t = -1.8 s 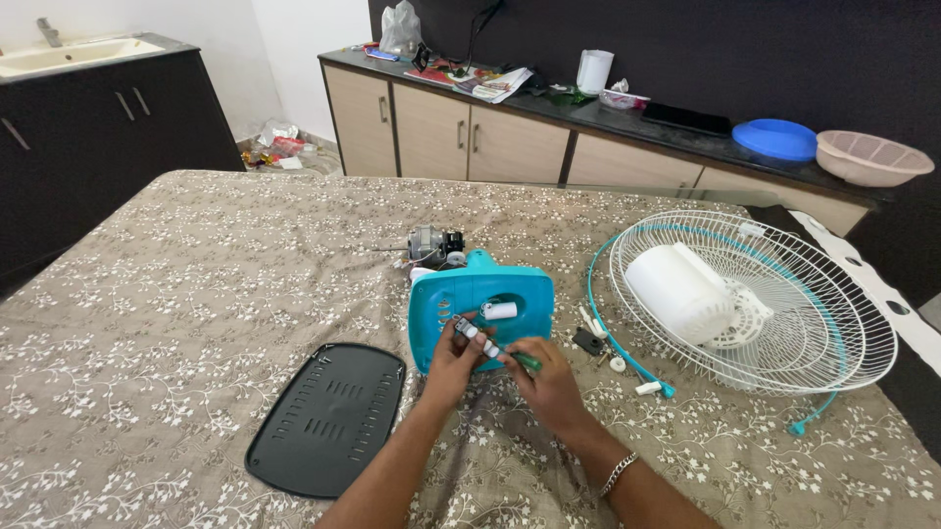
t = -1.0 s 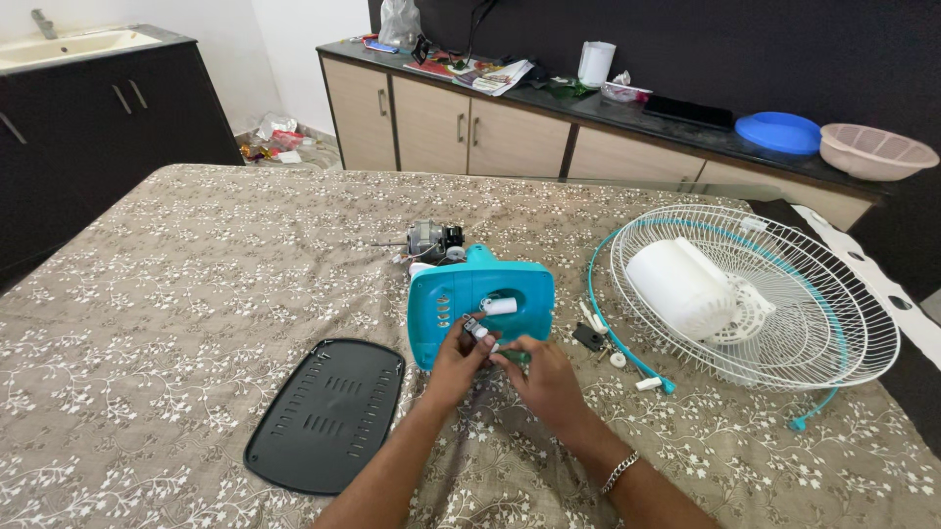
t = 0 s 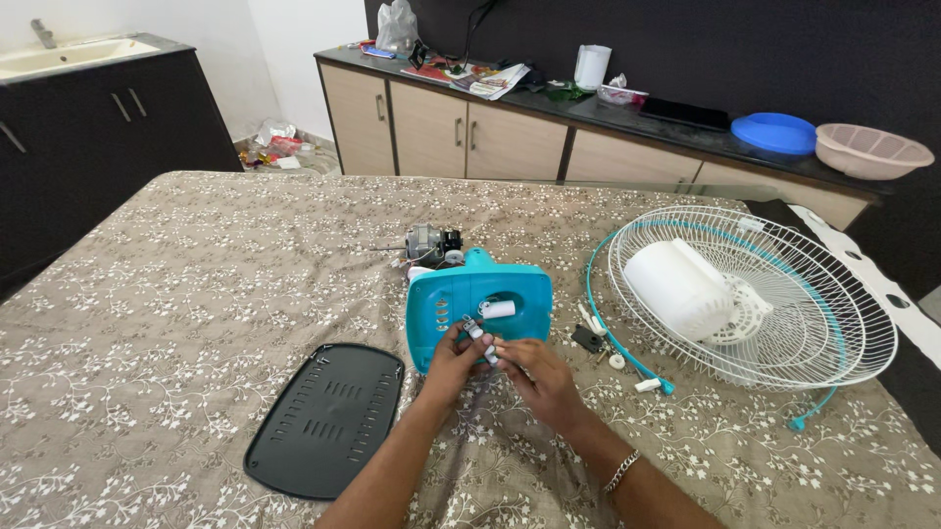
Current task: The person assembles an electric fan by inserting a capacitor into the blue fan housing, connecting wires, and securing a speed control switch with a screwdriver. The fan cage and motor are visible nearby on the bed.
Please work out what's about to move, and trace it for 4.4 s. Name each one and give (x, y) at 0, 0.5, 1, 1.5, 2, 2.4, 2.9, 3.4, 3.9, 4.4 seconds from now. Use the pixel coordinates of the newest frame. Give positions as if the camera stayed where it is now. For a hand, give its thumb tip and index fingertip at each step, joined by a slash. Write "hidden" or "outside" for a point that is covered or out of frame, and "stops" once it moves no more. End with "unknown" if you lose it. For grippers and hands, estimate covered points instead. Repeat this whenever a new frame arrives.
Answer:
green-handled screwdriver: (513, 357) (514, 359) (511, 362) (512, 360) (515, 353) (512, 354) (512, 356) (508, 354) (508, 351) (534, 333)
right hand: (501, 367)/(502, 351) (507, 370)/(500, 356) (505, 372)/(497, 355) (503, 375)/(504, 350) (497, 371)/(494, 350) (501, 374)/(503, 348) (505, 368)/(495, 354) (505, 369)/(499, 345) (506, 361)/(504, 341) (536, 338)/(542, 314)

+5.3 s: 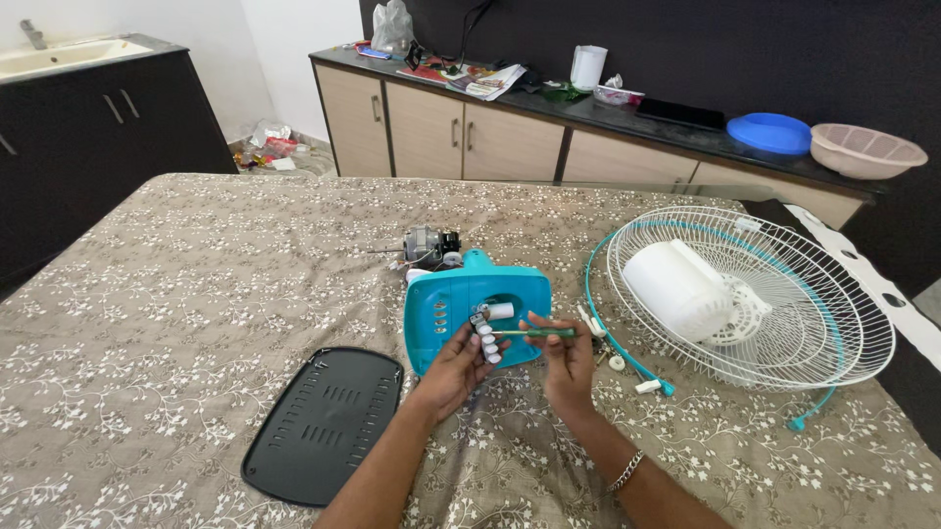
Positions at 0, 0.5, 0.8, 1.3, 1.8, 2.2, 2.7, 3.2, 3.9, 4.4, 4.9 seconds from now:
speed switch with white push buttons: (487, 336) (491, 342) (496, 348) (497, 348) (496, 350) (495, 350) (496, 350) (498, 352) (492, 342) stops
green-handled screwdriver: (535, 332) (526, 341) (520, 346) (516, 346) (518, 342) (514, 345) (517, 345) (517, 344) (574, 311) (574, 334) (573, 355)
left hand: (474, 334)/(487, 318) (480, 339)/(490, 323) (486, 344)/(493, 324) (486, 343)/(496, 326) (486, 344)/(498, 329) (486, 346)/(497, 331) (488, 346)/(499, 333) (488, 347)/(495, 332) (479, 339)/(487, 319) (480, 345)/(476, 316) (475, 341)/(467, 324)
right hand: (554, 337)/(553, 323) (529, 347)/(530, 335) (512, 359)/(527, 334) (513, 355)/(519, 330) (517, 353)/(522, 325) (518, 355)/(519, 336) (520, 365)/(522, 336) (515, 354)/(517, 325) (565, 314)/(570, 293) (565, 335)/(564, 310) (493, 371)/(501, 325)

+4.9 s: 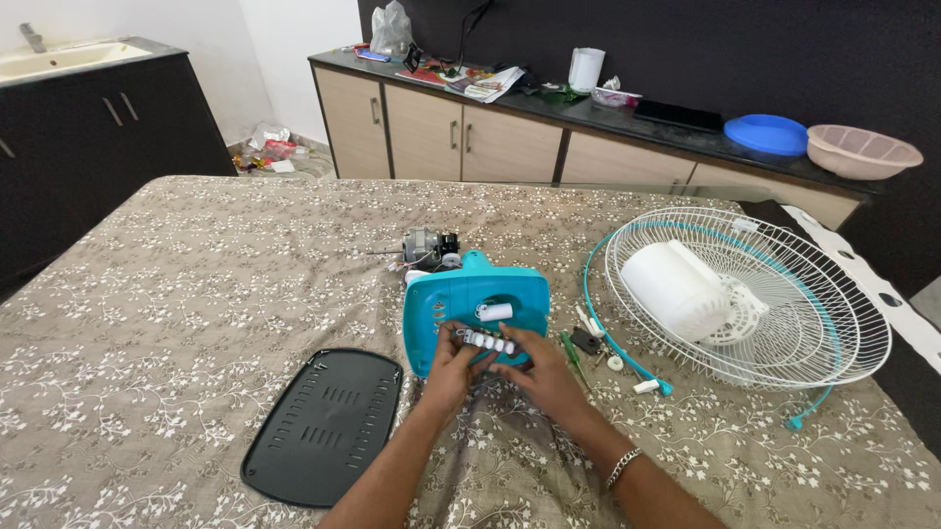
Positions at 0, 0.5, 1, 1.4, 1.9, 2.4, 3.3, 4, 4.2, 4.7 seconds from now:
speed switch with white push buttons: (487, 341) (500, 338) (495, 339) (484, 335) (486, 336) (487, 336) (496, 344) (469, 334) (457, 333) (455, 329)
left hand: (477, 342)/(469, 324) (468, 331)/(480, 316) (464, 330)/(476, 319) (454, 324)/(466, 319) (455, 327)/(461, 332) (457, 325)/(463, 329) (426, 317)/(413, 307) (439, 317)/(424, 283) (438, 321)/(444, 287) (436, 321)/(448, 301)
right hand: (495, 371)/(503, 326) (516, 350)/(514, 324) (510, 355)/(510, 331) (513, 345)/(511, 328) (519, 345)/(515, 336) (520, 344)/(515, 336) (492, 367)/(497, 341) (462, 357)/(468, 327) (451, 355)/(460, 323) (452, 352)/(458, 322)

